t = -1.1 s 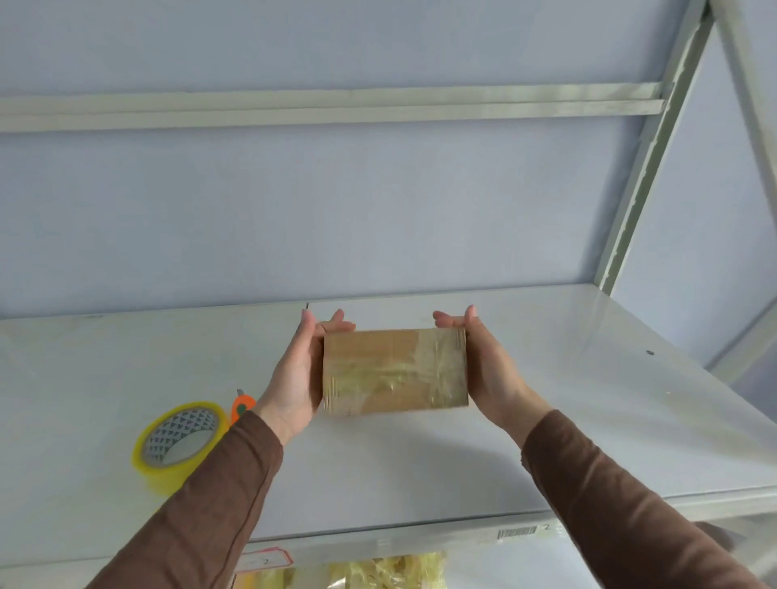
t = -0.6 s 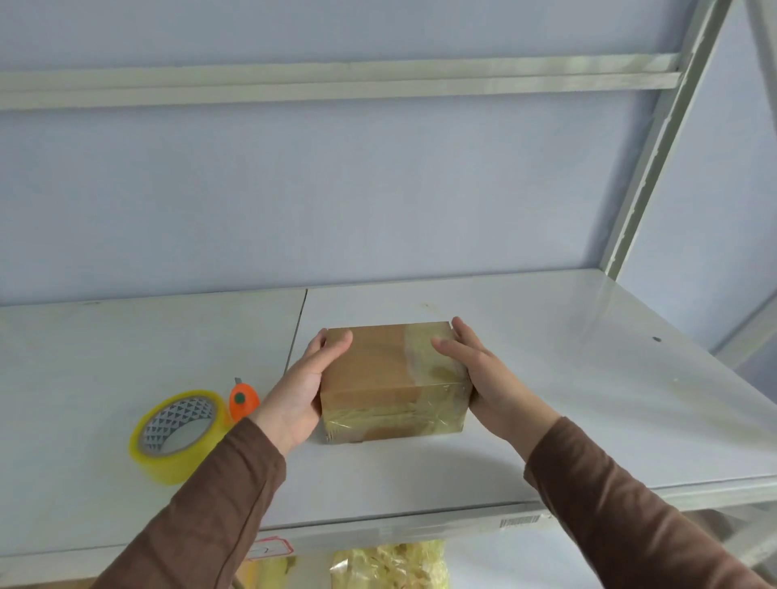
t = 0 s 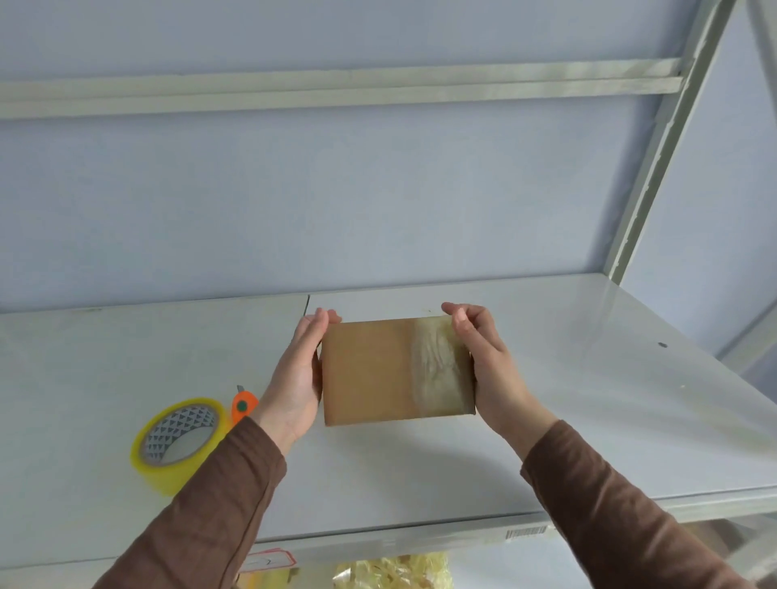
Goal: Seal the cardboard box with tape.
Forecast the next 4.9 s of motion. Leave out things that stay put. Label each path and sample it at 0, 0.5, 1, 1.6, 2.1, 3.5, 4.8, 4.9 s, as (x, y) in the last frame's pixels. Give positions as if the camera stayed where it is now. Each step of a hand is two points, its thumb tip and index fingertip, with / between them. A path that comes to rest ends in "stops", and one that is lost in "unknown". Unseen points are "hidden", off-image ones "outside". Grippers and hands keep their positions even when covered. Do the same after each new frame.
small taped cardboard box with white label: (397, 370) (395, 384) (392, 386) (393, 378) (393, 395) (387, 345) (701, 417) outside
left hand: (326, 309)/(340, 319) (380, 358)/(376, 311) (393, 379)/(387, 322) (340, 337)/(363, 345) (343, 379)/(353, 374) (333, 325)/(350, 334) (649, 462)/(622, 388) (729, 500)/(691, 412)
right hand: (451, 314)/(445, 319) (423, 350)/(414, 307) (395, 381)/(389, 326) (443, 328)/(415, 342) (437, 374)/(425, 367) (432, 330)/(443, 326) (735, 492)/outside outside

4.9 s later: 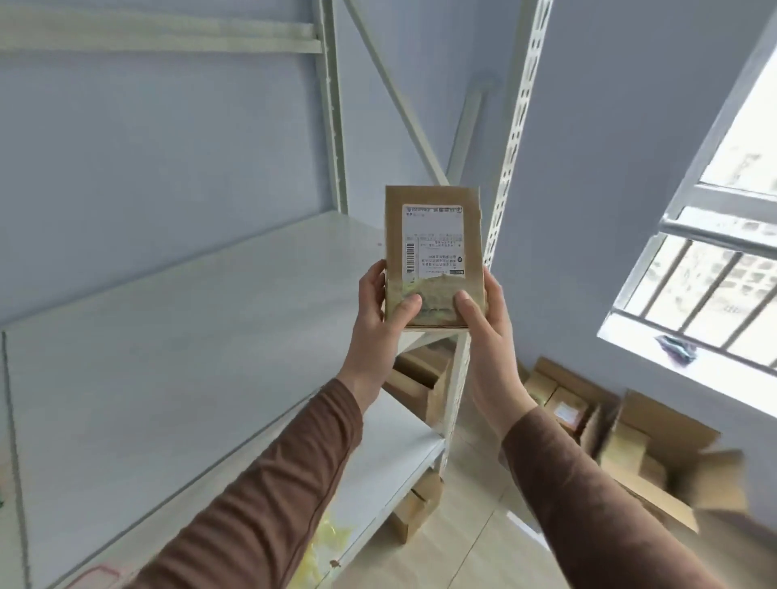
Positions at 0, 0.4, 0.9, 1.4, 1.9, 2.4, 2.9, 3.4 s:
small taped cardboard box with white label: (433, 257) (620, 272) (705, 311) (685, 332) (691, 384) (703, 441) (690, 471) (676, 479)
left hand: (417, 298)/(392, 262) (601, 304)/(576, 269) (699, 332)/(669, 306) (674, 347)/(650, 336) (689, 397)/(671, 390) (697, 439)/(680, 437) (678, 466)/(664, 479) (665, 474)/(656, 486)
right hand: (458, 293)/(471, 262) (647, 306)/(659, 281) (730, 337)/(742, 321) (704, 350)/(714, 339) (710, 393)/(717, 386) (718, 448)/(724, 453) (703, 478)/(710, 482) (687, 490)/(696, 496)

